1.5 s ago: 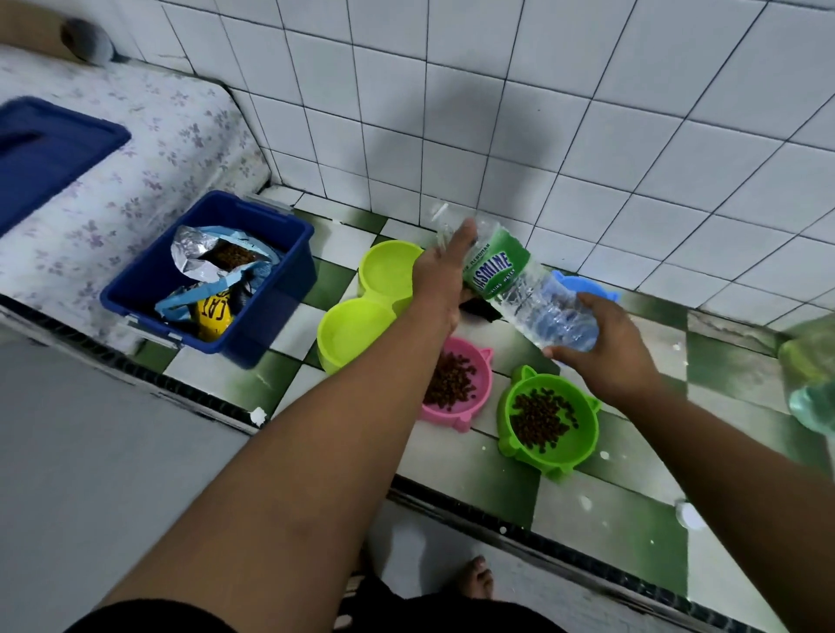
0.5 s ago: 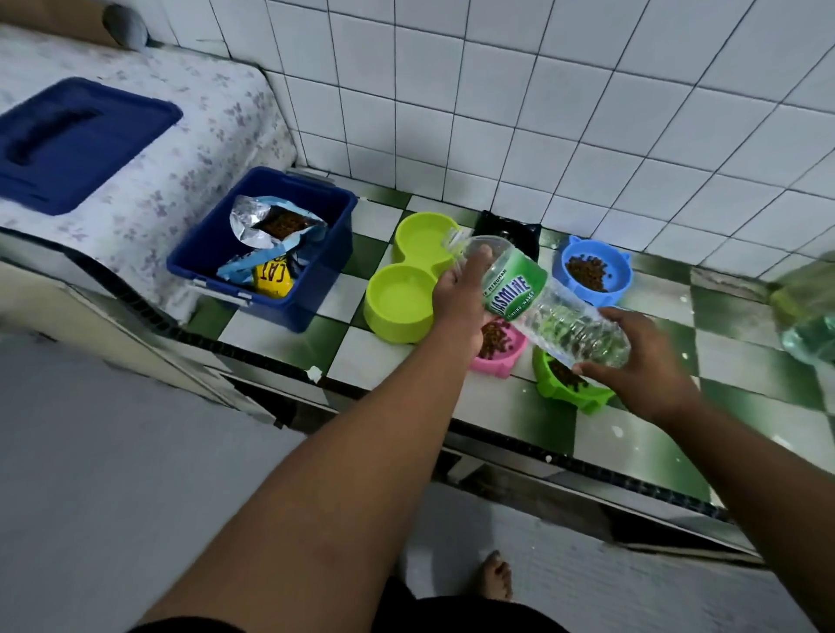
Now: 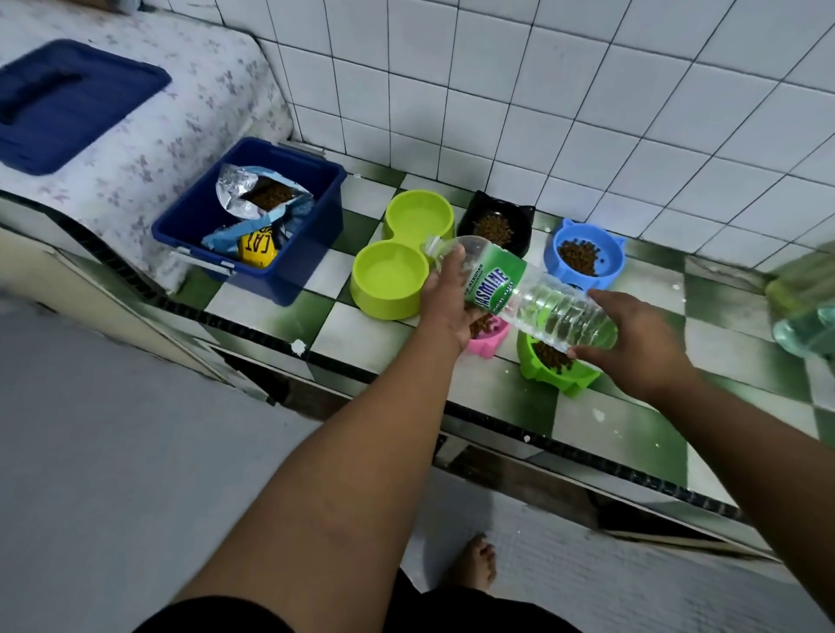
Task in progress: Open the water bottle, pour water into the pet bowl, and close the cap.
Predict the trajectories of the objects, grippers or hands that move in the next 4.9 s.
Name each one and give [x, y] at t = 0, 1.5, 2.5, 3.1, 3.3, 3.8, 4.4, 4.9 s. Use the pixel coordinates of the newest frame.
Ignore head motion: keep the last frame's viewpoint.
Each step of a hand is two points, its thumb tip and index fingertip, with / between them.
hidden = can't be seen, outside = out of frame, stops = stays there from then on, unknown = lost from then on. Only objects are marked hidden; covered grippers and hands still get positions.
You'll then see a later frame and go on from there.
clear water bottle with green label: [519, 295] [518, 298] [516, 281] [550, 210] [581, 195] [693, 250] [785, 322] [771, 330]
left hand: [465, 251]/[469, 265] [454, 265]/[473, 278] [462, 230]/[464, 246] [566, 141]/[516, 118] [587, 187]/[550, 132] [716, 283]/[684, 224] [800, 359]/[790, 293] [776, 370]/[773, 298]
right hand: [569, 355]/[590, 294] [572, 340]/[589, 280] [561, 345]/[582, 289] [532, 310]/[569, 262] [548, 304]/[587, 258] [639, 352]/[691, 312] [749, 389]/[766, 365] [747, 393]/[757, 375]

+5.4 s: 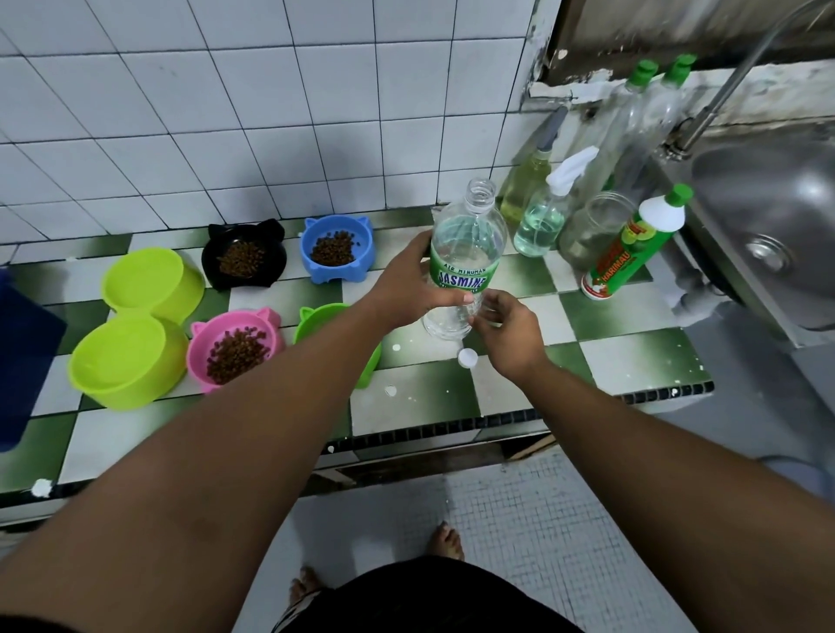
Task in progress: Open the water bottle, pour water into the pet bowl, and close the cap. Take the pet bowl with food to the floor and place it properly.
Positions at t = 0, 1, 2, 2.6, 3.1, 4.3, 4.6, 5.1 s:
white bottle cap: [467, 358] [471, 355] [483, 186] [481, 191] stops
left hand: [470, 302]/[450, 243] [473, 297]/[447, 242] [479, 272]/[444, 203] [477, 274]/[463, 207] [476, 273]/[454, 205] [483, 276]/[455, 208] [466, 282]/[429, 207] [310, 255]/[304, 240]
right hand: [475, 319]/[476, 299] [468, 361]/[469, 346] [481, 201]/[479, 165] [451, 200]/[480, 164] [461, 193]/[487, 190] [467, 199]/[485, 181] [465, 193]/[504, 156] [339, 227]/[343, 185]

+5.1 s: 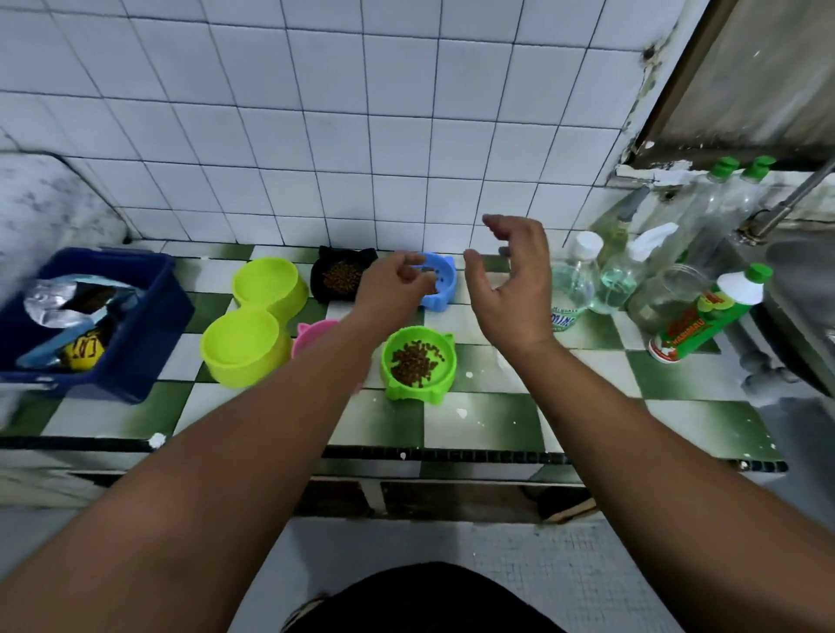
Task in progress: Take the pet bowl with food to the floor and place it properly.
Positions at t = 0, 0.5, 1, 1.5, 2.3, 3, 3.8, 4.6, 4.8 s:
pink cat-ear bowl with kibble: [313, 339] [313, 339] [329, 356] [333, 356] [339, 365] [340, 351] [240, 341] outside outside
green cat-ear bowl with kibble: [419, 363] [419, 363] [421, 361] [423, 363] [429, 363] [437, 350] [353, 305] [16, 457] outside
left hand: [430, 277]/[424, 265] [316, 323]/[313, 319] [303, 367]/[298, 376] [309, 360]/[301, 377] [308, 368]/[302, 372] [310, 361]/[307, 357] [207, 366]/[210, 367] outside outside
right hand: [476, 255]/[487, 223] [414, 314]/[423, 303] [431, 361]/[450, 364] [432, 366]/[458, 377] [447, 371]/[457, 377] [460, 363]/[464, 364] [379, 307]/[387, 307] [28, 446]/[60, 427] outside

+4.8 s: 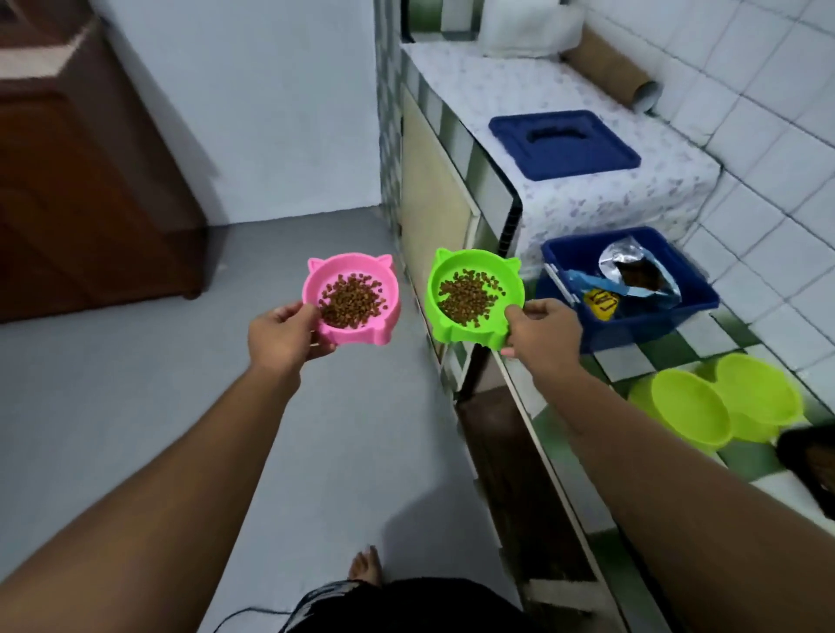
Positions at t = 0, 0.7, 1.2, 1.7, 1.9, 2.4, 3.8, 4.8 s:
pink cat-ear bowl with kibble: [351, 299] [273, 239] [269, 193] [257, 157] [259, 149] [273, 152] [306, 235] [309, 236]
green cat-ear bowl with kibble: [474, 296] [360, 213] [347, 160] [324, 127] [324, 124] [325, 127] [337, 223] [332, 216]
left hand: [315, 312]/[320, 312] [238, 236]/[239, 239] [244, 184]/[243, 188] [230, 140]/[231, 145] [234, 132]/[233, 135] [258, 136]/[254, 143] [299, 230]/[297, 233] [295, 167]/[290, 168]
right hand: [506, 308]/[516, 309] [386, 217]/[391, 216] [368, 161]/[372, 160] [338, 125]/[345, 131] [337, 123]/[344, 128] [335, 125]/[339, 126] [343, 222]/[347, 226] [322, 162]/[326, 165]

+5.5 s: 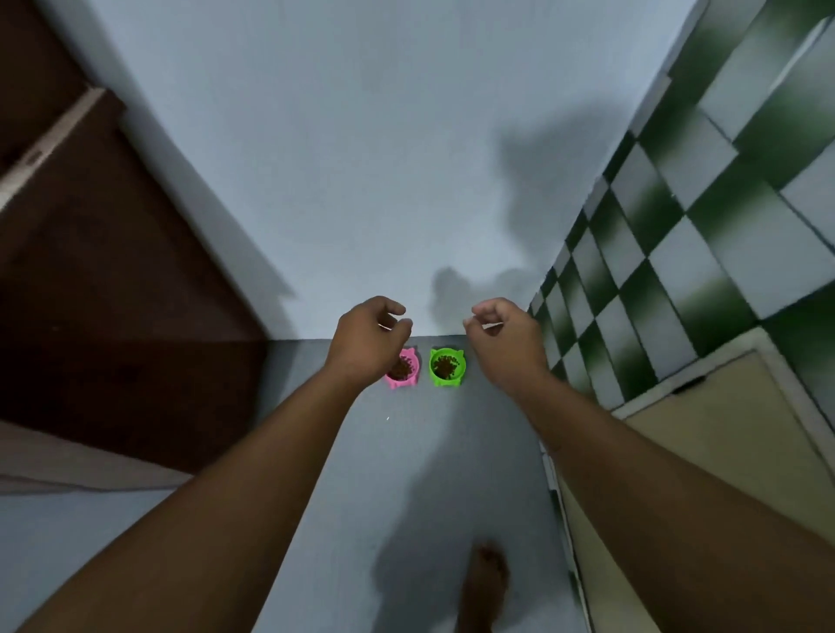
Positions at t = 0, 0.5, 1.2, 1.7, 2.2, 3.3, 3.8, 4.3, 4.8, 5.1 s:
left hand: [403, 319]/[402, 312] [553, 448]/[548, 433] unknown
right hand: [471, 316]/[474, 311] [671, 479]/[679, 465] unknown

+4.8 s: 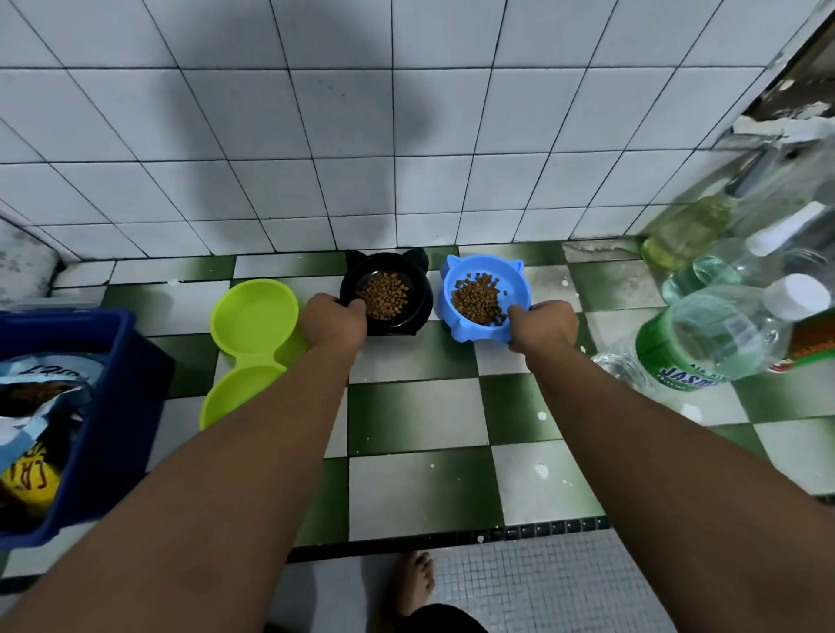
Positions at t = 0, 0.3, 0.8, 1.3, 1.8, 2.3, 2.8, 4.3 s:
black cat-ear bowl with kibble: [386, 292] [379, 279] [239, 270] outside hidden hidden outside outside
blue cat-ear bowl with kibble: [484, 296] [480, 288] [380, 263] outside outside outside outside outside
left hand: [353, 304]/[350, 319] [349, 290]/[331, 296] [193, 290]/[189, 297] outside unknown
right hand: [507, 308]/[514, 324] [505, 302]/[511, 315] [417, 278]/[426, 296] outside/[49, 448] outside outside outside outside

